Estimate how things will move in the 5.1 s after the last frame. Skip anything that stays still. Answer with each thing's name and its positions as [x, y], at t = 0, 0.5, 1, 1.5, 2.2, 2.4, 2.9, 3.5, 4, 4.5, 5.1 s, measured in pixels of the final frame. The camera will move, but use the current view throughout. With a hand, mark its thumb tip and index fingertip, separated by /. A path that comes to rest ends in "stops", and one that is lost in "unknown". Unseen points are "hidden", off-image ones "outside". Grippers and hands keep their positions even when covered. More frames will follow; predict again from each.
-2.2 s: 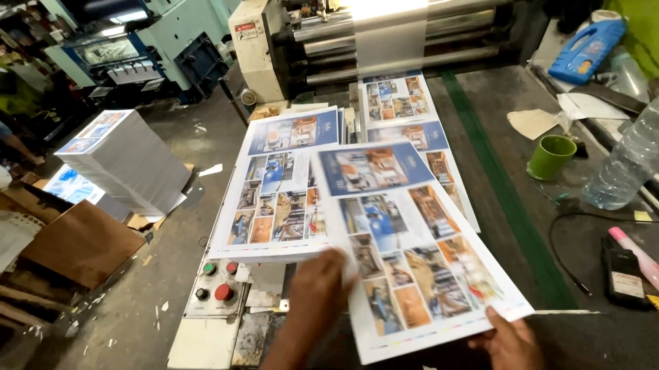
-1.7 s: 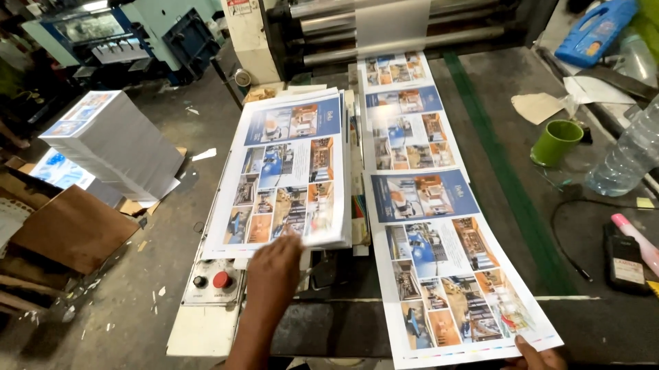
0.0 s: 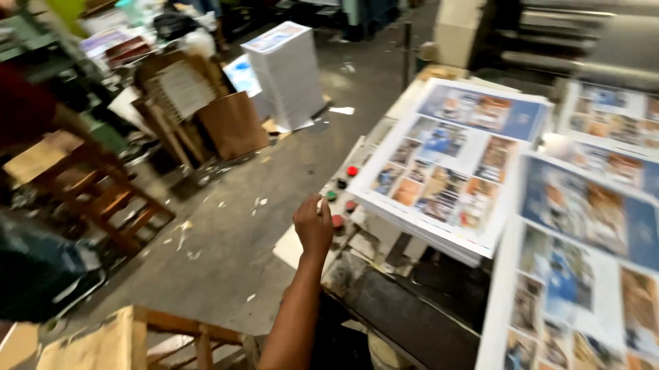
printed brochure sheet: hidden hidden hidden [622, 261] outside outside outside outside outside outside hidden
printed brochure sheet: [458, 159] [458, 159] [458, 159] [472, 160] [543, 220] [576, 258] [605, 312] outside stops
printed brochure sheet: hidden hidden hidden hidden [471, 140] [471, 140] [484, 154] [514, 162] outside [603, 311] outside
printed brochure sheet: hidden hidden hidden hidden hidden hidden hidden hidden [448, 152] [462, 150] [480, 158]
left hand: [328, 202]/[323, 197] [327, 211]/[319, 210] [333, 196]/[311, 180] [443, 248]/[438, 218] [514, 347]/[523, 322] [498, 320]/[497, 291] [439, 242]/[430, 219] [458, 245]/[462, 233] [506, 327]/[514, 309] [451, 243]/[445, 216] [464, 238]/[463, 235]

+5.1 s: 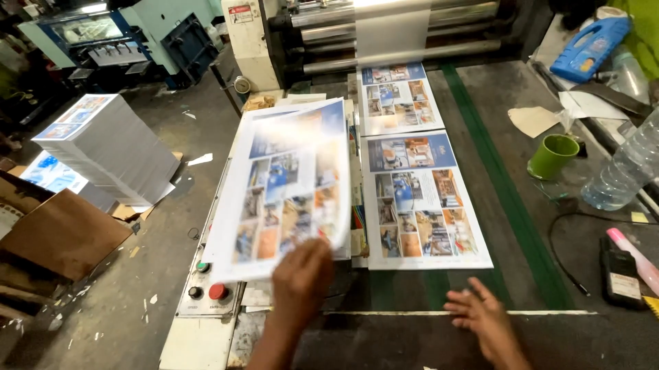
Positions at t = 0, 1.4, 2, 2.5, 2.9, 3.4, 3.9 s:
printed brochure sheet: [285, 188] [434, 243] [414, 127] stops
printed brochure sheet: hidden [285, 182] [334, 223] [431, 248] [450, 270] [402, 90] [402, 90]
printed brochure sheet: hidden hidden [248, 187] [248, 187] [287, 182] [289, 198] [384, 243]
left hand: [328, 249]/[326, 247] [308, 246]/[306, 243] [392, 299]/[391, 289] [329, 257]/[323, 244] [308, 254]/[307, 239] [312, 250]/[310, 249] [418, 331]/[411, 305]
right hand: [465, 290]/[471, 281] [497, 308]/[494, 299] [436, 307]/[423, 296] [512, 319]/[504, 310] [522, 352]/[518, 346] [487, 303]/[487, 291] [458, 315]/[448, 305]

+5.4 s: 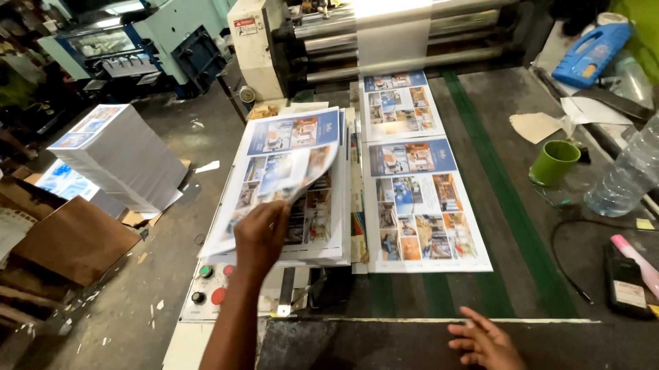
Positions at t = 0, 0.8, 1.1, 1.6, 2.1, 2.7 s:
printed brochure sheet: [280, 183] [431, 259] [447, 270] [424, 218] [421, 181] [421, 181]
printed brochure sheet: hidden [283, 185] [286, 184] [286, 186] [284, 184] [388, 223]
left hand: [297, 216]/[297, 212] [326, 261]/[319, 228] [315, 255]/[313, 238] [312, 257]/[310, 240] [295, 222]/[290, 222] [398, 308]/[401, 293]
right hand: [469, 321]/[464, 311] [531, 342]/[525, 324] [535, 356]/[533, 342] [491, 284]/[490, 279] [475, 315]/[472, 305] [458, 297]/[447, 291]

